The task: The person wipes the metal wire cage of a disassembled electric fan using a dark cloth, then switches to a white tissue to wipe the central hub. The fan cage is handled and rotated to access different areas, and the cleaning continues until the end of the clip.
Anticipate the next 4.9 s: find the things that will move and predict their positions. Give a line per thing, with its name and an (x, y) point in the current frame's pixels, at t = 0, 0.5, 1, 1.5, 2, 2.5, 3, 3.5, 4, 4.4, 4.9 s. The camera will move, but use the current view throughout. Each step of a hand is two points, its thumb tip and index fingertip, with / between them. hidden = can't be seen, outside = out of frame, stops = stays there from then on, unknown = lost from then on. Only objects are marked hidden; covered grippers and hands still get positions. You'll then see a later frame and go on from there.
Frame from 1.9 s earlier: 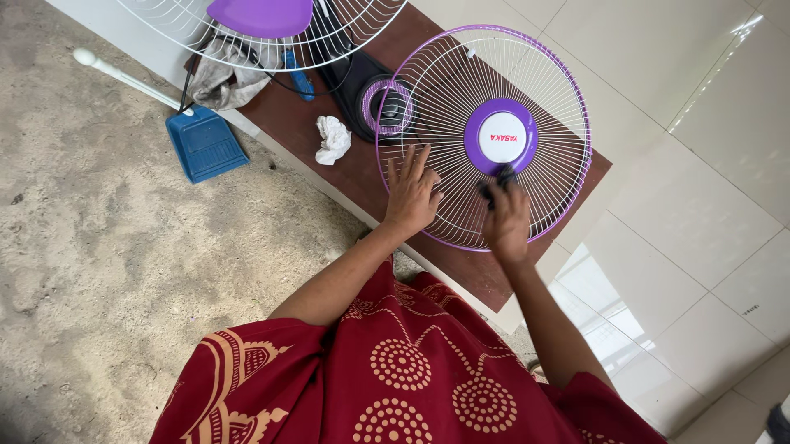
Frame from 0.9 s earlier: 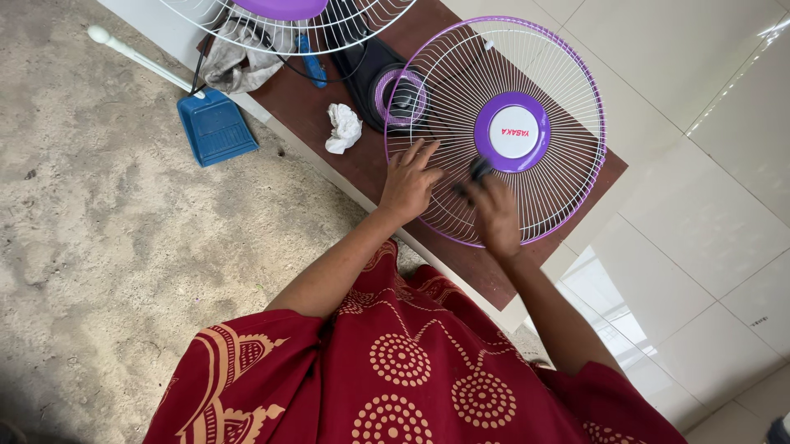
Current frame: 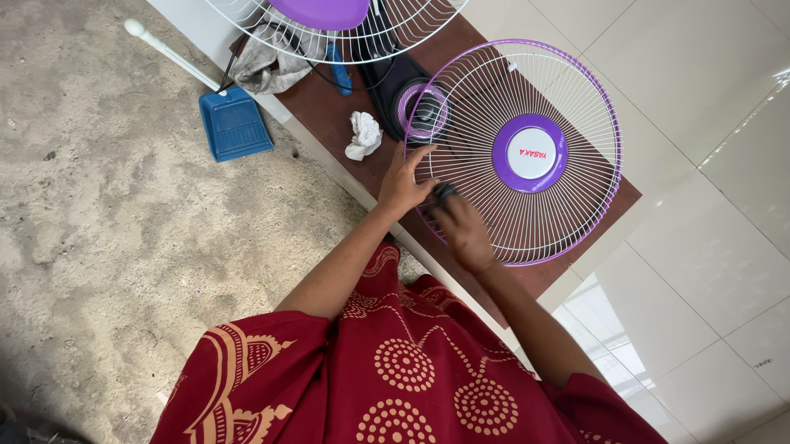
dark patterned cloth: (439, 199) (436, 191) (455, 181) (437, 231) (508, 190) (487, 233) (497, 236) (512, 212) (510, 210) (514, 211) (550, 222)
left hand: (439, 183)/(434, 143) (438, 179)/(436, 143) (439, 177)/(437, 142) (436, 179)/(433, 144) (436, 176)/(432, 141) (433, 172)/(428, 137) (436, 172)/(430, 138) (433, 169)/(435, 133) (466, 116)/(475, 87) (470, 101)/(478, 81) (473, 125)/(477, 110)
right hand: (445, 222)/(436, 206) (437, 220)/(430, 203) (451, 203)/(444, 192) (442, 258)/(431, 244) (509, 209)/(503, 191) (488, 260)/(480, 239) (496, 254)/(495, 237) (509, 216)/(523, 220) (506, 217)/(518, 218) (509, 219)/(521, 218) (543, 225)/(556, 224)

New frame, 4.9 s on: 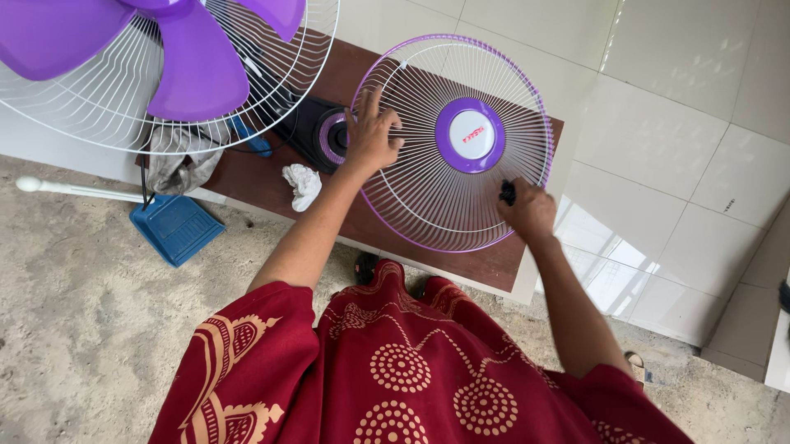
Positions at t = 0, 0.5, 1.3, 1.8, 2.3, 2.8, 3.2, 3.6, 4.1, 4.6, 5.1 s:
purple-rimmed wire fan cage: (463, 138) (457, 144) (466, 143) (470, 146) (474, 149) (488, 166) (487, 166) (487, 165) (487, 168) (490, 172) (498, 176)
dark patterned cloth: (507, 192) (516, 170) (470, 255) (481, 166) (462, 237) (472, 224) (469, 248) (457, 203) (433, 260) (492, 233) (496, 242)
left hand: (399, 141)/(395, 127) (407, 179)/(398, 168) (415, 182)/(405, 171) (419, 185)/(407, 173) (427, 188)/(413, 181) (445, 215)/(430, 206) (431, 209)/(435, 194) (422, 201)/(418, 167) (423, 203)/(419, 171) (428, 179)/(421, 154) (443, 162)/(442, 137)
right hand: (503, 198)/(514, 191) (524, 174)/(522, 162) (479, 269)/(461, 264) (481, 192)/(472, 168) (464, 251)/(453, 246) (476, 241)/(464, 230) (464, 258)/(453, 255) (461, 225)/(448, 209) (428, 284)/(418, 273) (491, 235)/(503, 228) (483, 247)/(505, 242)

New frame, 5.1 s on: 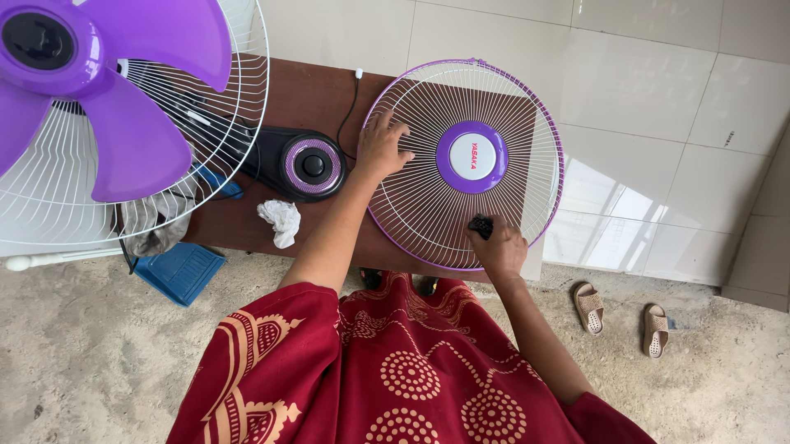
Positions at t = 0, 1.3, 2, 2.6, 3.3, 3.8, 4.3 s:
purple-rimmed wire fan cage: (469, 160) (378, 138) (352, 139) (361, 140) (336, 147) (339, 149) (343, 143)
dark patterned cloth: (481, 226) (451, 148) (424, 134) (396, 163) (392, 151) (427, 193) (380, 192)
left hand: (412, 157)/(406, 132) (367, 198)/(343, 199) (356, 201)/(333, 207) (364, 201)/(341, 207) (336, 207)/(314, 214) (341, 215)/(307, 213) (356, 231)/(303, 241)
right hand: (469, 233)/(490, 223) (447, 157)/(452, 141) (426, 143)/(418, 125) (417, 180)/(395, 168) (416, 164)/(394, 161) (444, 201)/(429, 203) (396, 204)/(373, 204)

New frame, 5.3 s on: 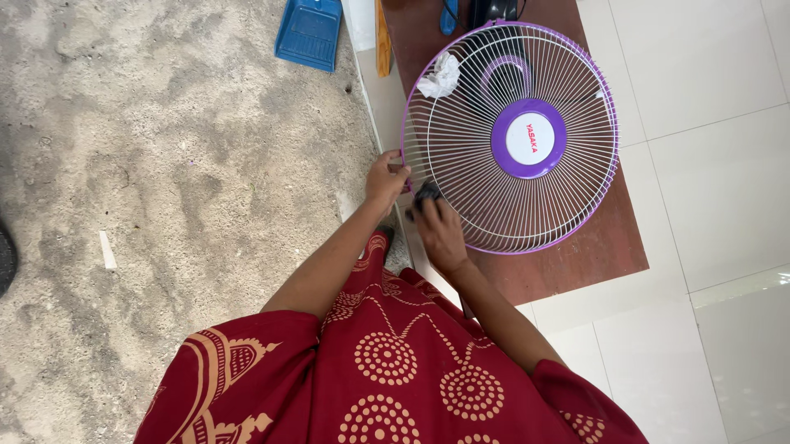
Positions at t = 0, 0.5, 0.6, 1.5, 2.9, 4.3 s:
purple-rimmed wire fan cage: (521, 138) (531, 147) (527, 148) (541, 154) (559, 139) (559, 139)
dark patterned cloth: (426, 197) (491, 159) (453, 171) (439, 150) outside outside
crumpled white tissue: (439, 75) (439, 75) (439, 75) (439, 75) (444, 82) (485, 102)
left hand: (410, 168)/(405, 153) (422, 195)/(418, 188) (420, 196)/(415, 190) (419, 164)/(418, 155) (425, 52)/(425, 16) (471, 99)/(476, 95)
right hand: (426, 221)/(415, 204) (490, 175)/(488, 151) (455, 188)/(448, 168) (448, 178)/(439, 153) (442, 98)/(450, 62) (495, 113)/(498, 95)

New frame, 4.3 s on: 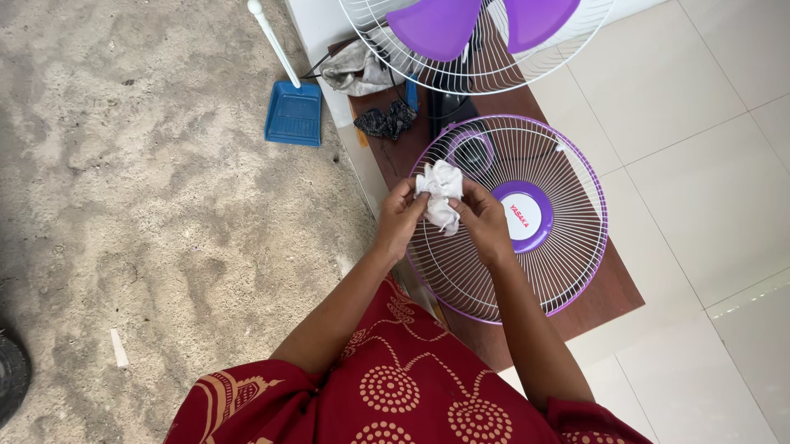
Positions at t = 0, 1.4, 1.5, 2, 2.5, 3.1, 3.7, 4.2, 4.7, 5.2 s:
purple-rimmed wire fan cage: (513, 217) (518, 210) (518, 210) (498, 220) (506, 223) (505, 257) (499, 283) (493, 286) (495, 289) (495, 293)
crumpled white tissue: (439, 194) (522, 221) (514, 224) (465, 241) (464, 241) (437, 248) (389, 288) (475, 229) (467, 219) (388, 272)
left hand: (427, 192)/(432, 186) (421, 231)/(407, 200) (419, 233)/(400, 202) (401, 245)/(381, 218) (401, 229)/(397, 208) (397, 278)/(394, 251) (392, 308)/(392, 293) (385, 271)/(385, 261) (384, 274)/(386, 265) (382, 277)/(386, 267)
right hand: (451, 201)/(451, 185) (523, 225)/(543, 211) (512, 234)/(528, 215) (465, 259)/(464, 245) (462, 255)/(461, 235) (434, 266)/(430, 253) (394, 298)/(387, 291) (468, 247)/(468, 229) (467, 240)/(462, 221) (392, 285)/(380, 279)

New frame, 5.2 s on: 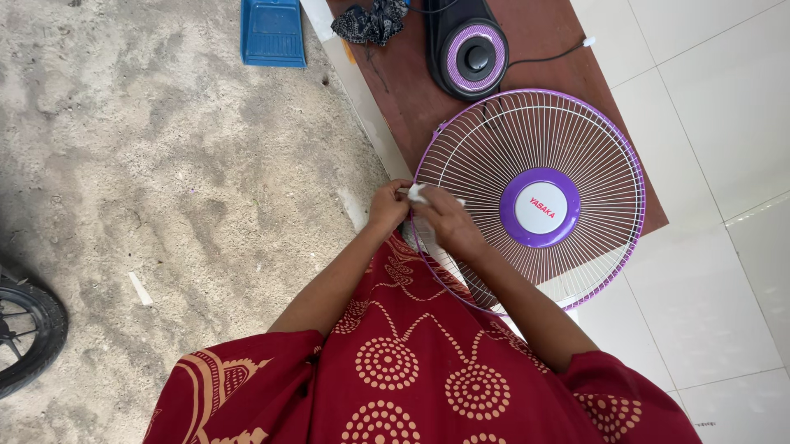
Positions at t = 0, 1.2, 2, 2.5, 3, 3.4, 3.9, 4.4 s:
purple-rimmed wire fan cage: (535, 206) (530, 195) (519, 195) (544, 192) (571, 184) (569, 189) (567, 192) (561, 190)
crumpled white tissue: (420, 194) (463, 163) (587, 237) (628, 220) (653, 184) (576, 195) (557, 162) (550, 142)
left hand: (412, 198)/(415, 187) (450, 191)/(422, 142) (433, 187)/(411, 165) (437, 195)/(410, 164) (466, 235)/(436, 194) (464, 237)/(435, 199) (456, 205)/(447, 163) (451, 210)/(441, 171)
right hand: (425, 206)/(411, 201) (475, 182)/(461, 166) (565, 239)/(577, 232) (605, 224)/(620, 217) (642, 181)/(649, 168) (561, 211)/(570, 184) (549, 182)/(556, 152) (543, 162)/(547, 138)

